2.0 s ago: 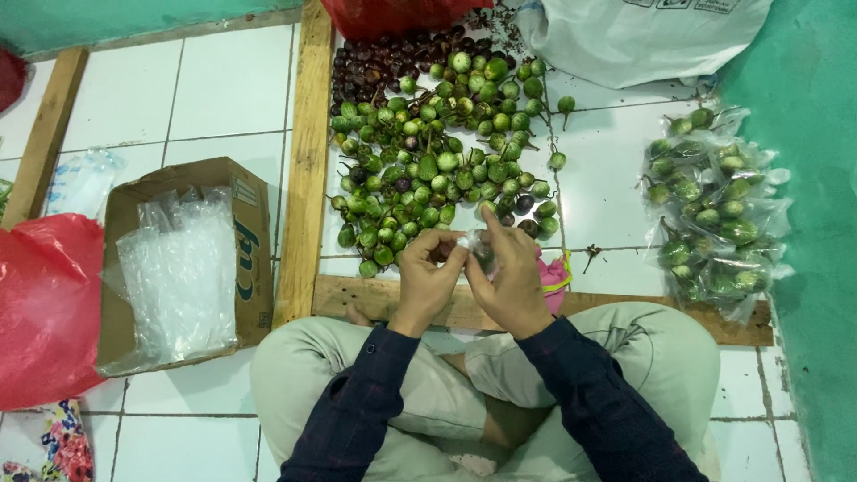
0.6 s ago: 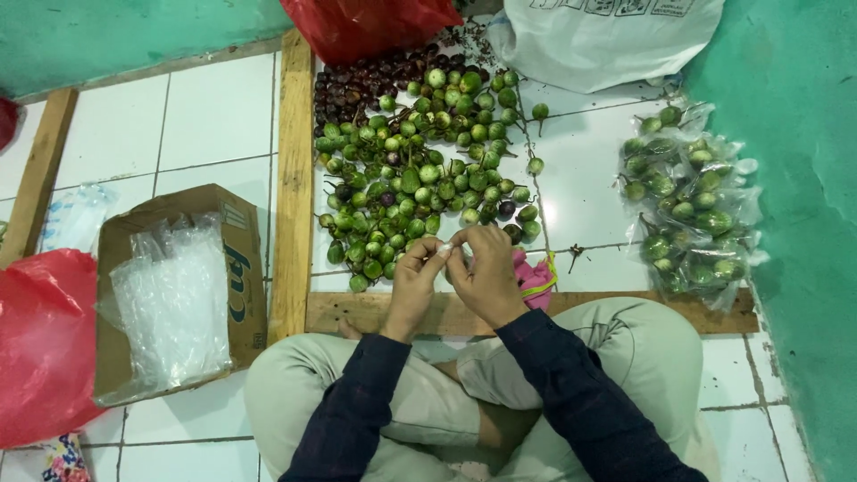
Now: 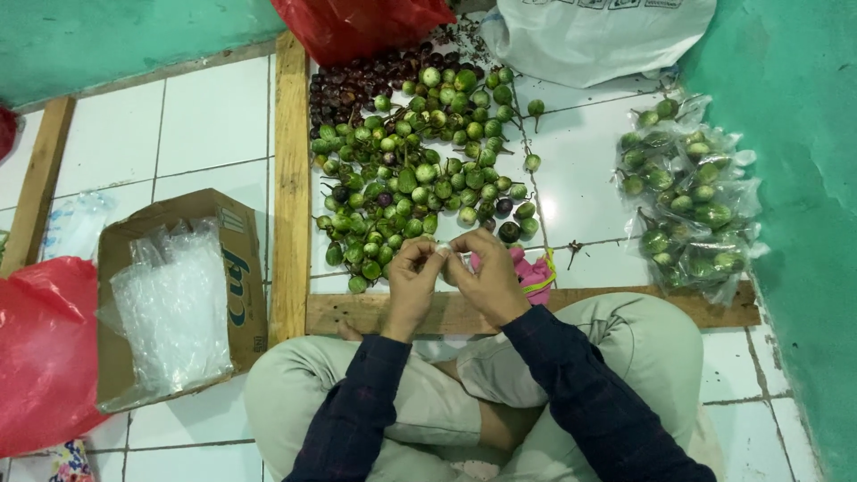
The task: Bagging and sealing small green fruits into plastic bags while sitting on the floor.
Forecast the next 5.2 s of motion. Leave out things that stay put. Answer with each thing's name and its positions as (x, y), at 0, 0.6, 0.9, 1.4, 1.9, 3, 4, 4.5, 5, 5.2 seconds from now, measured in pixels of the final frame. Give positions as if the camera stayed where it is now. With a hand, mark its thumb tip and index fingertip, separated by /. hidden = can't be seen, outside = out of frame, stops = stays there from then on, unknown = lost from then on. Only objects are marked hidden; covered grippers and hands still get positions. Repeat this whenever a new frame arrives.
small clear plastic bag of green fruits: (458, 258) (443, 268) (471, 262) (744, 214) (727, 217) (731, 233) stops
pink cloth: (532, 277) (532, 277) (532, 277) (532, 277) (520, 286) (461, 302) (495, 297) (463, 231) (484, 248) (465, 247)
round dark purple eggplant: (509, 232) (509, 232) (509, 232) (509, 232) (509, 232) (509, 232) (495, 219) (485, 235) (474, 253) (473, 256)
left hand: (446, 249)/(443, 253) (443, 249)/(442, 256) (465, 255)/(472, 246) (486, 276)/(487, 264) (499, 293)/(493, 279) (459, 268)/(457, 276) (488, 213)/(490, 213) (461, 250)/(467, 247) (459, 250)/(463, 246) (472, 260)/(459, 236)
right hand: (449, 254)/(448, 255) (448, 259)/(439, 236) (474, 252)/(475, 230) (763, 210)/(784, 208) (708, 219)/(751, 214) (458, 300)/(457, 300) (510, 275)/(513, 291) (463, 255)/(469, 232) (491, 231)/(482, 218) (472, 246)/(465, 256)

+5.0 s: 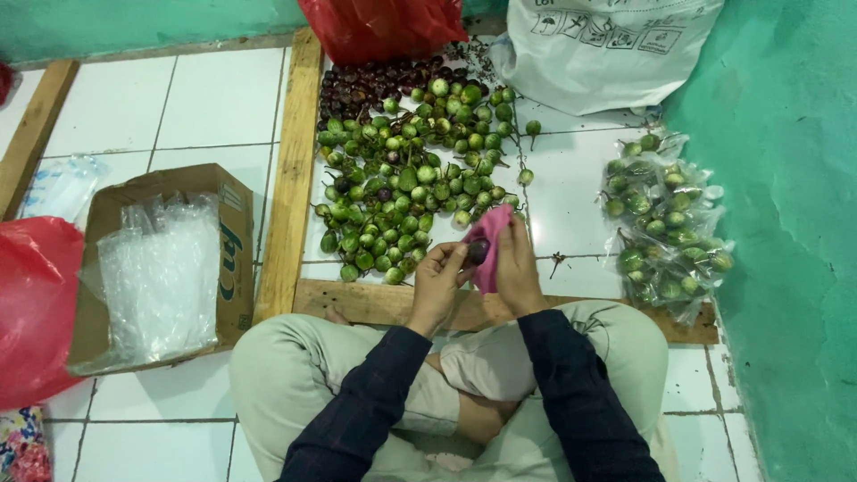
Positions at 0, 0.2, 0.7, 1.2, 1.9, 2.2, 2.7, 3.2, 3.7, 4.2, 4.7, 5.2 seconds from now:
pink cloth: (490, 244) (474, 240) (481, 254) (471, 243) (478, 250) (469, 252) (472, 254) (484, 252) (461, 239) (500, 240) (473, 238) (493, 258)
round dark purple eggplant: (475, 252) (475, 254) (474, 261) (464, 263) (452, 265) (449, 267) (445, 269) (440, 260) (440, 252) (473, 258) (445, 262) (475, 256)
left hand: (463, 247)/(466, 244) (475, 256)/(463, 234) (465, 252)/(465, 240) (481, 269)/(483, 266) (450, 242)/(453, 243) (453, 241)/(452, 244) (458, 241)/(459, 249) (432, 235)/(445, 234) (431, 242)/(437, 235) (475, 261)/(481, 251) (469, 256)/(463, 237) (484, 269)/(480, 239)
right hand: (499, 228)/(489, 217) (480, 239)/(471, 251) (503, 229)/(490, 257) (497, 228)/(483, 250) (488, 224)/(487, 236) (503, 229)/(513, 229) (471, 229)/(468, 247) (500, 221)/(488, 247) (470, 259)/(462, 233) (489, 238)/(480, 255) (473, 260)/(472, 225) (500, 246)/(483, 237)

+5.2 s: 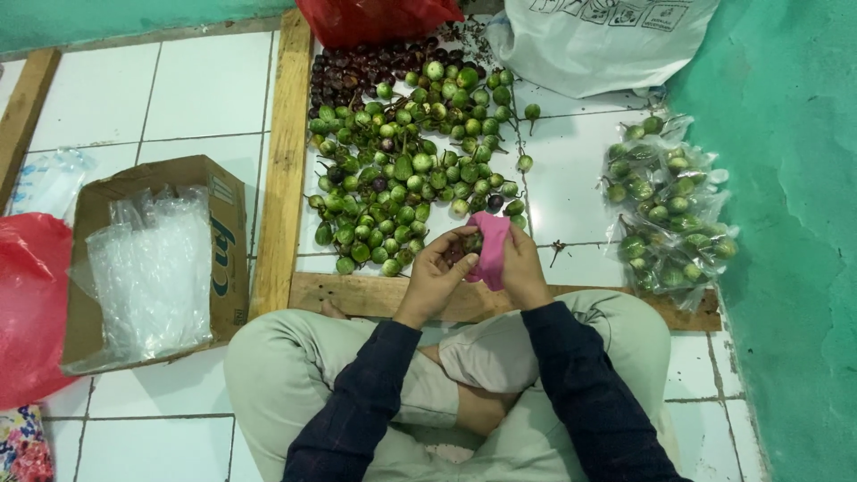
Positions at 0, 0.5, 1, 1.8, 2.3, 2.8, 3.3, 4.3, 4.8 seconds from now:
right hand: (496, 233)/(480, 223) (481, 232)/(472, 233) (474, 233)/(470, 227) (496, 221)/(478, 220) (481, 228)/(472, 232) (471, 225)/(460, 228) (476, 227)/(466, 227) (472, 227)/(462, 230) (470, 238)/(470, 230)

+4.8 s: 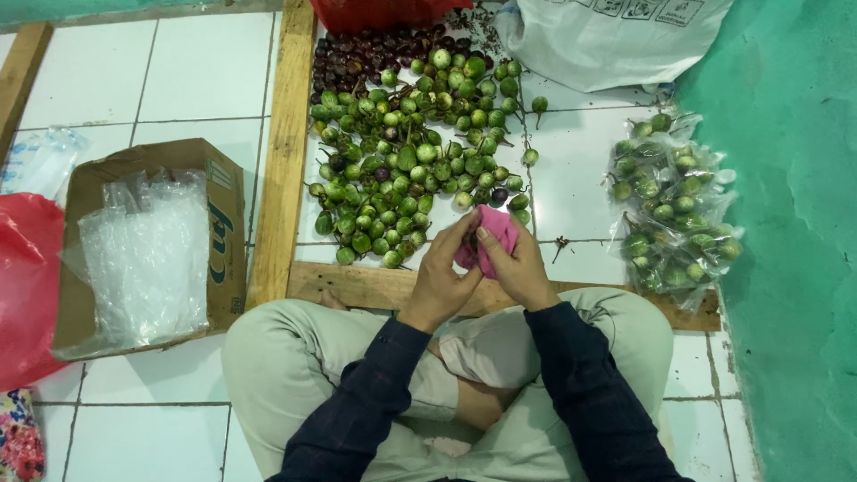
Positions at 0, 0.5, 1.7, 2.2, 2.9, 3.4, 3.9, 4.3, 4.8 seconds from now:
pink cloth: (493, 238) (501, 241) (478, 234) (450, 253) (467, 247) (456, 247) (474, 255) (479, 246) (479, 244)
round dark purple eggplant: (474, 241) (481, 242) (456, 240) (441, 230) (447, 231) (444, 232) (440, 233) (459, 242) (458, 243)
left hand: (484, 263)/(478, 212) (487, 257)/(485, 225) (453, 226)/(462, 235) (429, 217)/(443, 232) (437, 218)/(447, 227) (443, 226)/(456, 237) (424, 215)/(445, 223) (455, 230)/(466, 224) (456, 232)/(465, 221)
right hand: (477, 232)/(476, 224) (502, 217)/(483, 222) (475, 230)/(486, 214) (436, 260)/(443, 245) (456, 246)/(463, 235) (446, 256)/(443, 243) (464, 245)/(462, 234) (476, 230)/(474, 230) (468, 230)/(473, 228)

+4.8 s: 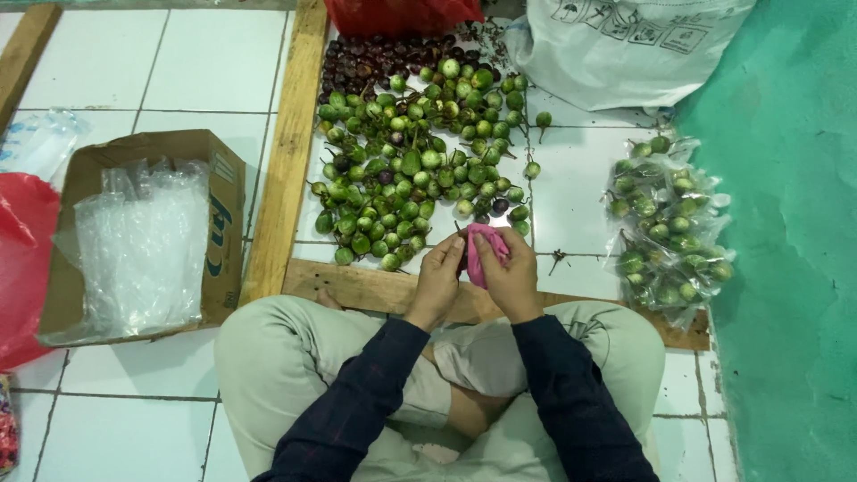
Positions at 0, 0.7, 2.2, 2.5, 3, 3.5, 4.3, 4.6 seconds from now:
pink cloth: (483, 252) (480, 254) (485, 255) (475, 259) (473, 261) (476, 260) (471, 260) (461, 268)
round dark purple eggplant: (462, 250) (454, 248) (464, 246) (455, 249) (452, 252) (456, 255) (449, 257) (443, 256)
left hand: (461, 239)/(470, 229) (462, 237)/(460, 223) (453, 236)/(464, 230) (448, 233)/(469, 229) (446, 229)/(466, 238) (446, 235)/(470, 242) (433, 235)/(459, 246) (433, 231)/(455, 248)
right hand: (474, 238)/(479, 237) (470, 246)/(477, 242) (476, 242)/(476, 247) (463, 247)/(467, 249) (461, 248)/(467, 250) (465, 250)/(470, 254) (464, 246)/(473, 252) (449, 256)/(459, 259)

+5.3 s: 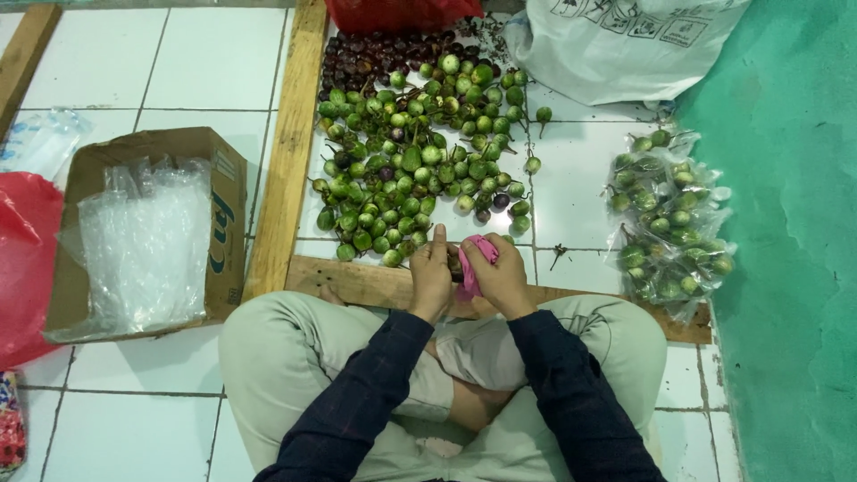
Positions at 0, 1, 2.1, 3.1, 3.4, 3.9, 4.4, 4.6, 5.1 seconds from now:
pink cloth: (475, 261) (490, 240) (496, 238) (478, 266) (543, 231) (562, 223) (578, 215) stops
round dark purple eggplant: (454, 258) (467, 238) (471, 234) (460, 241) (476, 286) (489, 294) (497, 294) stops
left hand: (438, 226)/(455, 251) (478, 252)/(469, 223) (460, 229)/(468, 229) (469, 242)/(457, 230) (485, 296)/(473, 277) (518, 307)/(481, 272) (492, 237)/(501, 211) (483, 231)/(500, 213) (477, 224)/(480, 208)
right hand: (463, 245)/(472, 253) (476, 232)/(483, 235) (492, 228)/(499, 230) (469, 276)/(474, 261) (535, 222)/(543, 224) (571, 206)/(569, 211) (600, 196)/(585, 214) (599, 193)/(585, 213) (593, 186)/(578, 205)

